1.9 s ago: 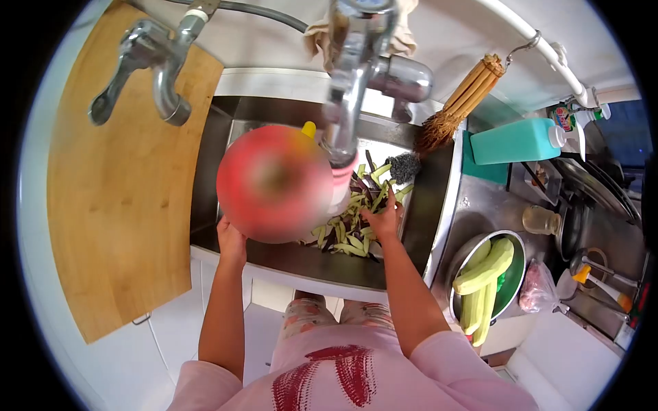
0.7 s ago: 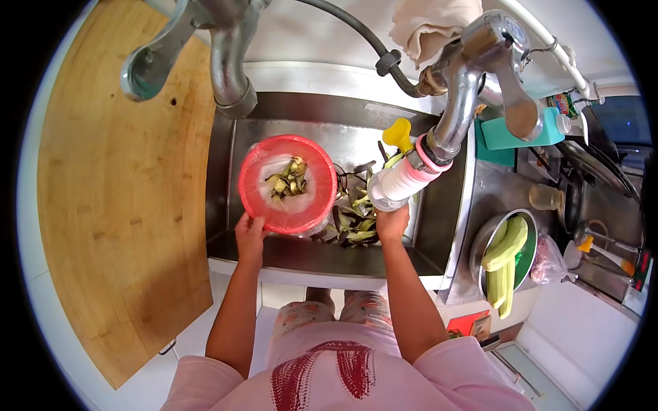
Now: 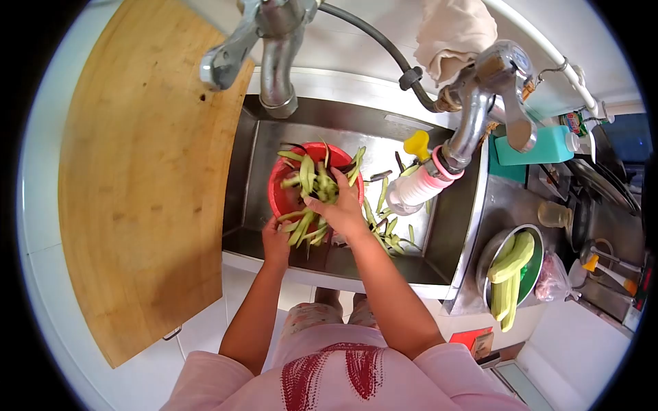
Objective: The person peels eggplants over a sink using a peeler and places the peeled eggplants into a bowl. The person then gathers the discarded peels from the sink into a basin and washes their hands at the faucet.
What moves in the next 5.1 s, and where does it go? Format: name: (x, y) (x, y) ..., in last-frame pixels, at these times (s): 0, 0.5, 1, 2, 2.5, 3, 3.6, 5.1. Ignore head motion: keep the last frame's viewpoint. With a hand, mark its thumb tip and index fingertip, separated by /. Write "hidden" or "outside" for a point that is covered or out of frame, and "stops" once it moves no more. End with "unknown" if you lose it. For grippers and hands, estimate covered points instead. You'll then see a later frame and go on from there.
red plastic basin: (314, 188) (296, 181) (294, 181) (300, 184) (300, 181) (305, 186) (273, 181) (280, 180)
pile of eggplant peels: (317, 190) (296, 180) (293, 180) (295, 190) (301, 182) (299, 182) (272, 177) (280, 177)
left hand: (289, 219)/(292, 213) (277, 214)/(280, 208) (274, 213)/(276, 206) (279, 215)/(283, 208) (283, 215)/(285, 206) (281, 219)/(284, 211) (255, 214)/(258, 207) (262, 215)/(264, 208)
right hand: (312, 201)/(335, 173) (383, 224)/(407, 210) (367, 196)/(396, 175) (307, 196)/(319, 171) (315, 237)/(308, 232) (302, 206)/(304, 199) (321, 169)/(326, 144) (344, 190)/(345, 188)

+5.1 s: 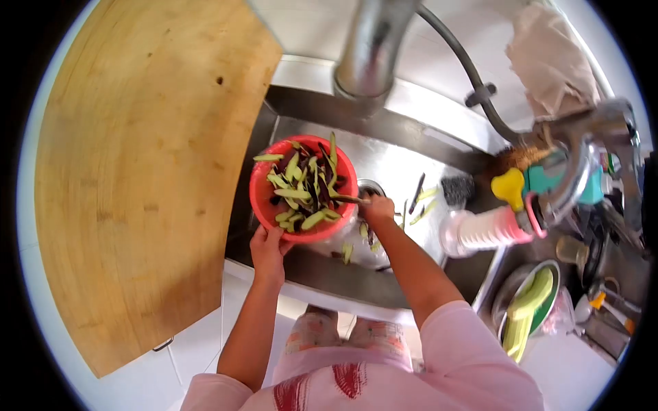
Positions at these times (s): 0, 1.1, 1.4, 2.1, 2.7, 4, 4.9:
red plastic basin: (303, 189) (313, 195) (317, 194) (326, 199) (325, 198) (330, 199) (321, 193)
pile of eggplant peels: (303, 185) (314, 189) (319, 191) (325, 196) (323, 196) (328, 197) (322, 191)
left hand: (278, 226)/(281, 218) (279, 231)/(282, 220) (284, 230)/(287, 220) (290, 232)/(292, 219) (290, 232)/(293, 222) (296, 231)/(298, 219) (287, 228)/(290, 219)
right hand: (366, 205)/(367, 203) (389, 254)/(382, 241) (388, 235)/(383, 227) (404, 257)/(406, 253) (403, 207)/(417, 186) (409, 250)/(432, 236) (403, 194)/(414, 179)

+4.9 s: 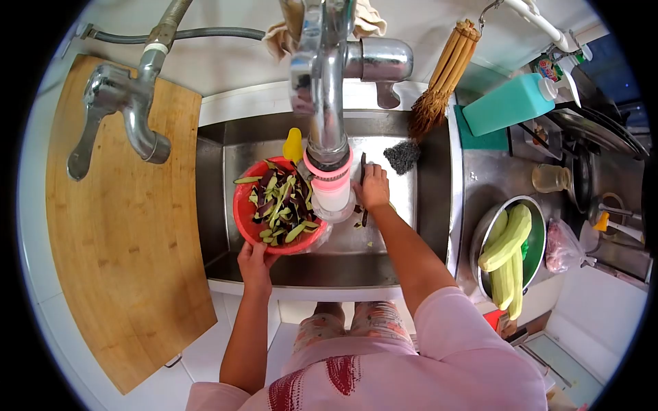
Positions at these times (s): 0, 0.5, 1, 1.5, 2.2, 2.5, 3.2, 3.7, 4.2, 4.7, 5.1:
red plastic basin: (281, 206) (284, 205) (285, 206) (280, 205) (277, 207) (278, 207) (280, 209) (280, 206) (278, 209) (259, 212) (261, 233)
pile of eggplant peels: (281, 203) (284, 204) (285, 204) (280, 202) (278, 203) (279, 204) (279, 205) (280, 203) (278, 206) (259, 208) (260, 231)
left hand: (261, 240)/(264, 233) (264, 241)/(266, 232) (266, 240)/(268, 231) (261, 239)/(264, 231) (259, 242)/(262, 234) (259, 241)/(262, 234) (261, 242)/(264, 233) (261, 242)/(264, 234) (259, 243)/(262, 235) (245, 248)/(245, 239) (240, 270)/(240, 258)
right hand: (363, 183)/(368, 166) (396, 232)/(398, 225) (367, 222)/(381, 197) (355, 213)/(361, 208) (359, 230)/(361, 210) (357, 221)/(355, 209) (336, 216)/(341, 211) (372, 247)/(367, 239) (363, 228)/(365, 222) (290, 229)/(293, 225) (310, 228)/(311, 220)

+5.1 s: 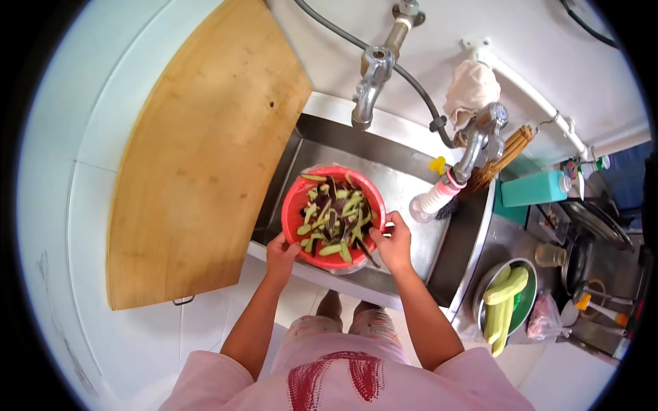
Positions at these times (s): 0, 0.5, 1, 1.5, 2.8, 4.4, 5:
red plastic basin: (333, 218) (327, 233) (261, 319) (266, 318) hidden hidden hidden
pile of eggplant peels: (333, 216) (328, 232) (262, 319) (267, 318) hidden hidden hidden
left hand: (297, 241)/(302, 232) (272, 243)/(264, 232) (223, 330)/(208, 319) (274, 365)/(269, 362) (361, 323)/(363, 315) (380, 211)/(389, 209) (335, 229)/(339, 218)
right hand: (375, 228)/(379, 222) (369, 240)/(371, 235) (302, 316)/(301, 314) (281, 314)/(283, 311) (409, 278)/(404, 268) (409, 252)/(412, 243) (416, 261)/(409, 225)

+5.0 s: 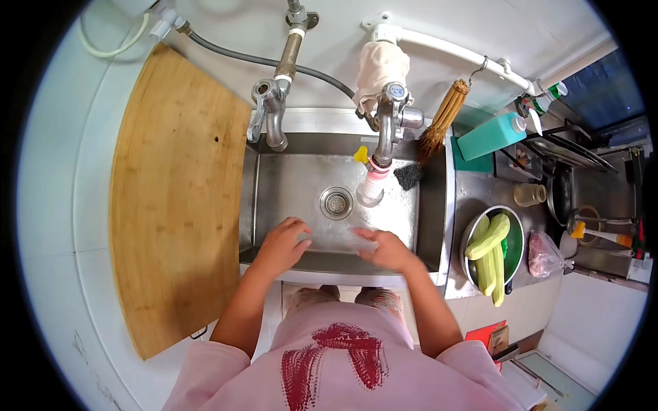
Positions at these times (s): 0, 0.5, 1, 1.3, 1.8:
left hand: (307, 242)/(307, 232) (315, 245)/(317, 235) (317, 244)/(320, 234) (320, 245)/(323, 235) (321, 266)/(321, 255)
right hand: (376, 249)/(362, 222) (404, 402)/(430, 397) (450, 386)/(472, 383) outside (374, 250)/(386, 248)

